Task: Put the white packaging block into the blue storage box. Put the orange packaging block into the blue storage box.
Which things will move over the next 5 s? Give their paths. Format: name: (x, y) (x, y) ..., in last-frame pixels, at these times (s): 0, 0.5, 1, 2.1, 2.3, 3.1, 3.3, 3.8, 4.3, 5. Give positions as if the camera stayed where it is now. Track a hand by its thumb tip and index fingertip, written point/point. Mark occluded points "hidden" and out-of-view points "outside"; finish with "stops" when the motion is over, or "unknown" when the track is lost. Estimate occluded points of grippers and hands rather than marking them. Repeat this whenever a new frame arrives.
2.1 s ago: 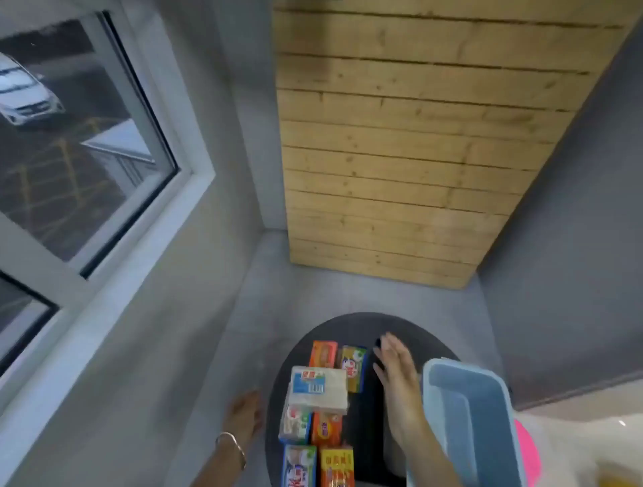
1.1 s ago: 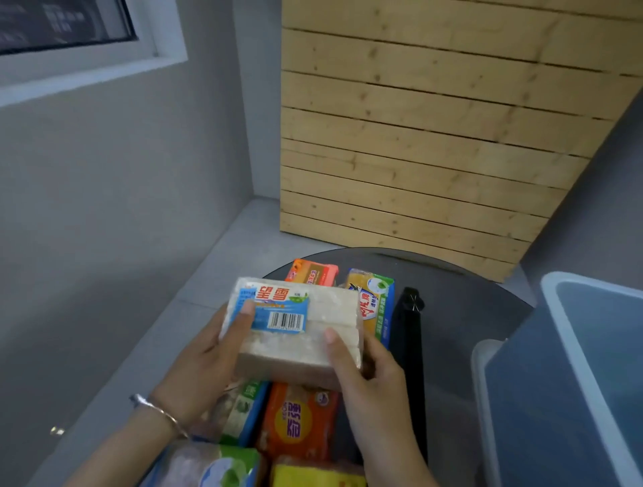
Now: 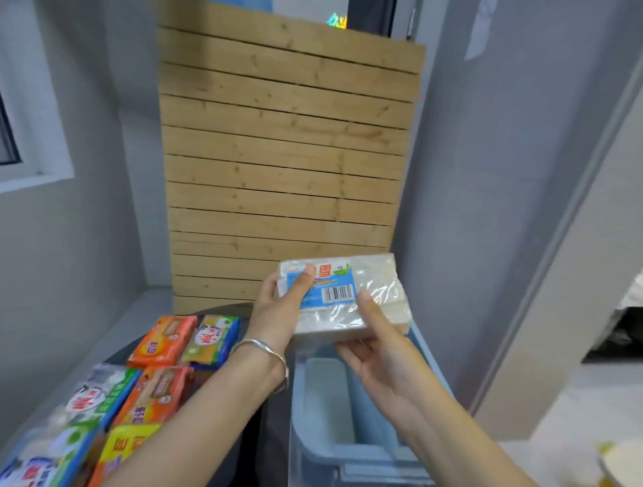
white soap multipack with blue label: (344, 296) (357, 309) (365, 348) (354, 370) (365, 368) stops
orange and yellow Tide soap pack: (123, 452) (123, 452) (123, 452) (123, 452) (123, 452) outside outside (193, 420) (354, 345) (343, 426)
thick tan soap pack with green and blue wrapper: (42, 460) (42, 460) (42, 460) (42, 460) (42, 460) outside (78, 482) outside stops
left hand: (315, 265)/(307, 271) (312, 271)/(320, 275) (325, 314)/(333, 308) (315, 310)/(317, 308) (261, 321)/(267, 311) (48, 473)/outside (54, 473)/(62, 478) (146, 384)/(148, 345) (328, 316)/(328, 298) (312, 331)/(315, 319)
right hand: (354, 294)/(342, 291) (364, 301)/(355, 315) (362, 332)/(368, 345) (351, 356)/(386, 402) (318, 313)/(338, 344) outside outside (183, 410)/(207, 393) (366, 326)/(351, 333) (342, 421)/(341, 403)

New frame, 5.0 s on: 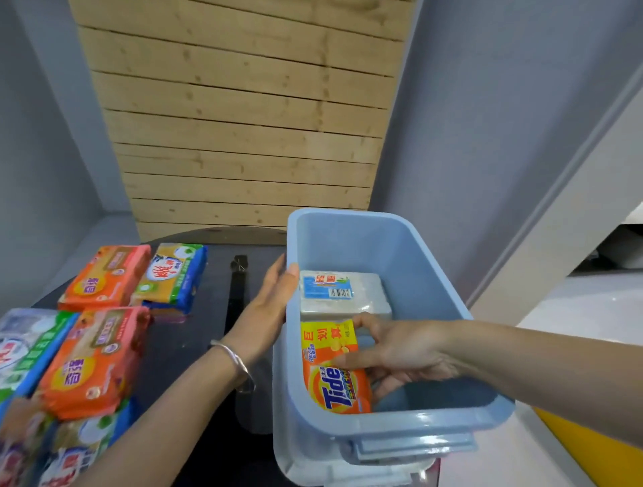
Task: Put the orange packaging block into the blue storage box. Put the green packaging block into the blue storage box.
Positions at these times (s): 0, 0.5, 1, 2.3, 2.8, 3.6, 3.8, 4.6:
thick tan soap pack with green and blue wrapper: (18, 442) (18, 442) (18, 442) (204, 313) (349, 246) (394, 361) (393, 364) (383, 376)
left hand: (293, 262)/(296, 246) (295, 266)/(292, 257) (168, 310)/(177, 287) (171, 286)/(183, 255) (390, 199)/(375, 231) (404, 344)/(388, 341) (393, 342)/(381, 347) (330, 297)/(341, 265)
right hand: (332, 363)/(330, 339) (335, 372)/(329, 344) (194, 344)/(177, 313) (188, 335)/(181, 285) (448, 263)/(430, 257) (435, 273)/(422, 254) (434, 274)/(422, 254) (421, 277)/(431, 224)

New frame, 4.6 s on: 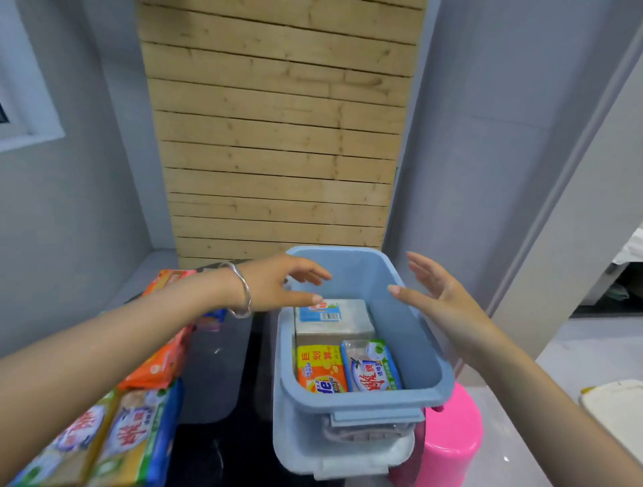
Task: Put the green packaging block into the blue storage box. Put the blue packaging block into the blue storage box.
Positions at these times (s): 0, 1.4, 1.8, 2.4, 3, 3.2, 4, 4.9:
white soap bar with green and blue wrapper: hidden (96, 344) (60, 286) (288, 240) (337, 294) (333, 323) (338, 331) (333, 336)
orange wrapped soap bar: (159, 363) (153, 348) stops
left hand: (321, 299)/(332, 278) (102, 344)/(76, 353) (57, 292)/(60, 288) (282, 263)/(277, 238) (297, 278)/(288, 255) stops
right hand: (387, 287)/(399, 250) (115, 387)/(145, 362) (108, 322)/(135, 305) (301, 236)/(292, 241) (342, 295)/(340, 285) (335, 322)/(331, 314) (317, 330)/(332, 331) (319, 335)/(327, 330)

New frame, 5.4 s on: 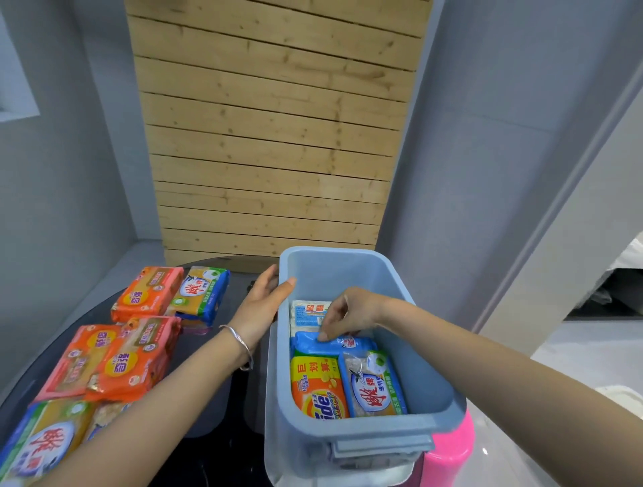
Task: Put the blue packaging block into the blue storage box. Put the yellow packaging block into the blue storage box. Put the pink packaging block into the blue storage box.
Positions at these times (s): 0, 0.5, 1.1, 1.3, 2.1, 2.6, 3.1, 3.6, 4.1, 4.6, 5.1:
white soap bar with green and blue wrapper: (332, 344) (308, 359) (308, 359) (308, 359) (308, 359) (308, 359) hidden hidden hidden hidden hidden
yellow soap bar with green and blue wrapper: (42, 442) (42, 442) (42, 442) (42, 442) (50, 471) (94, 348) (337, 314) (330, 374) (327, 375) (324, 374) (320, 378)
yellow soap bar with green and blue wrapper: (106, 417) (106, 417) (106, 417) (106, 417) (122, 458) (202, 344) (418, 310) (398, 352) (383, 368) (381, 371) (377, 377)
orange wrapped soap bar: (136, 356) (136, 356) (141, 357) (144, 357) (192, 381) stops
left hand: (293, 279)/(282, 260) (138, 294)/(142, 282) (117, 348)/(131, 343) (107, 368)/(108, 352) (67, 432)/(18, 429) (122, 307)/(106, 273) (348, 271)/(316, 264) (348, 343)/(336, 341) (334, 348)/(328, 346) (332, 335)/(334, 325) (175, 288)/(185, 275)
right hand: (316, 335)/(323, 332) (196, 283)/(198, 282) (129, 353)/(156, 354) (141, 361)/(152, 368) (93, 457)/(142, 400) (190, 320)/(222, 271) (416, 274)/(435, 271) (392, 317)/(382, 305) (369, 340)/(373, 338) (363, 340)/(357, 330) (228, 265)/(223, 265)

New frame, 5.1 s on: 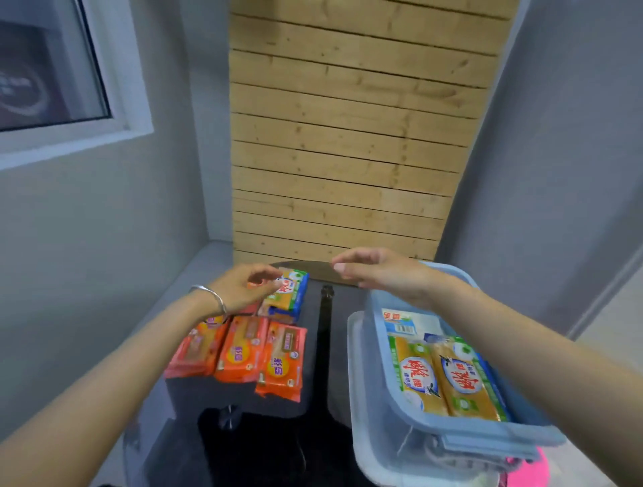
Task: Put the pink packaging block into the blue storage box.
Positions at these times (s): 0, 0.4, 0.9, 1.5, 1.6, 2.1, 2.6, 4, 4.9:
orange wrapped soap bar: (245, 286) (246, 286) (250, 288) (246, 295) (243, 297) (280, 296) (375, 282) (399, 321) hidden
orange wrapped soap bar: (282, 360) (282, 360) (284, 362) (271, 364) (276, 339) (314, 267) (417, 265) (397, 302) (413, 300)
left hand: (280, 284)/(284, 274) (245, 284)/(239, 274) (248, 287)/(233, 299) (242, 294)/(231, 289) (240, 293)/(228, 292) (293, 257)/(307, 268) (408, 254)/(402, 261) (382, 279)/(381, 254) (238, 303)/(224, 290)
right hand: (334, 267)/(328, 267) (279, 287)/(297, 287) (270, 340)/(288, 330) (271, 335)/(276, 335) (276, 309)/(279, 311) (320, 233)/(334, 246) (431, 244)/(414, 253) (392, 308)/(384, 292) (285, 297)/(285, 294)

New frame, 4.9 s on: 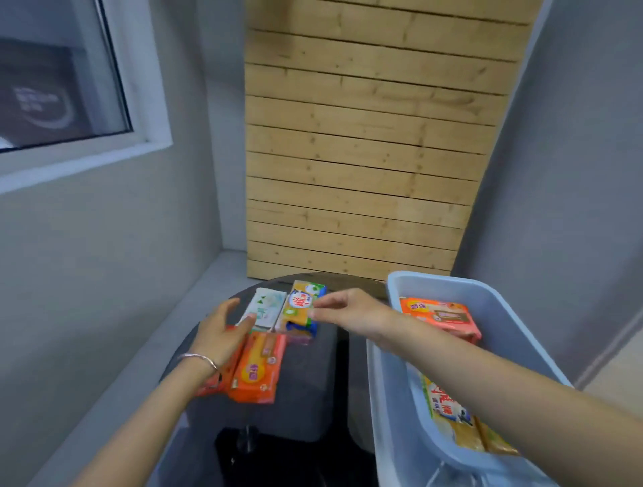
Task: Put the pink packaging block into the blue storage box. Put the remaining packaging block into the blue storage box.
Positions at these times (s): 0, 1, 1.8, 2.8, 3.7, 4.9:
orange-pink wrapped soap bar: (221, 372) (287, 291) (455, 331) (447, 341) (435, 343) hidden
small yellow soap bar with green and blue wrapper: (302, 306) (302, 306) (302, 306) (302, 306) (302, 306) (326, 298)
left hand: (255, 319)/(241, 304) (286, 290)/(284, 271) (451, 333)/(447, 310) (435, 331)/(432, 311) (299, 291)/(303, 281) (286, 362)/(250, 338)
right hand: (305, 315)/(305, 312) (312, 279)/(309, 254) (472, 338)/(462, 313) (460, 339)/(451, 322) (352, 281)/(346, 276) (318, 295)/(320, 298)

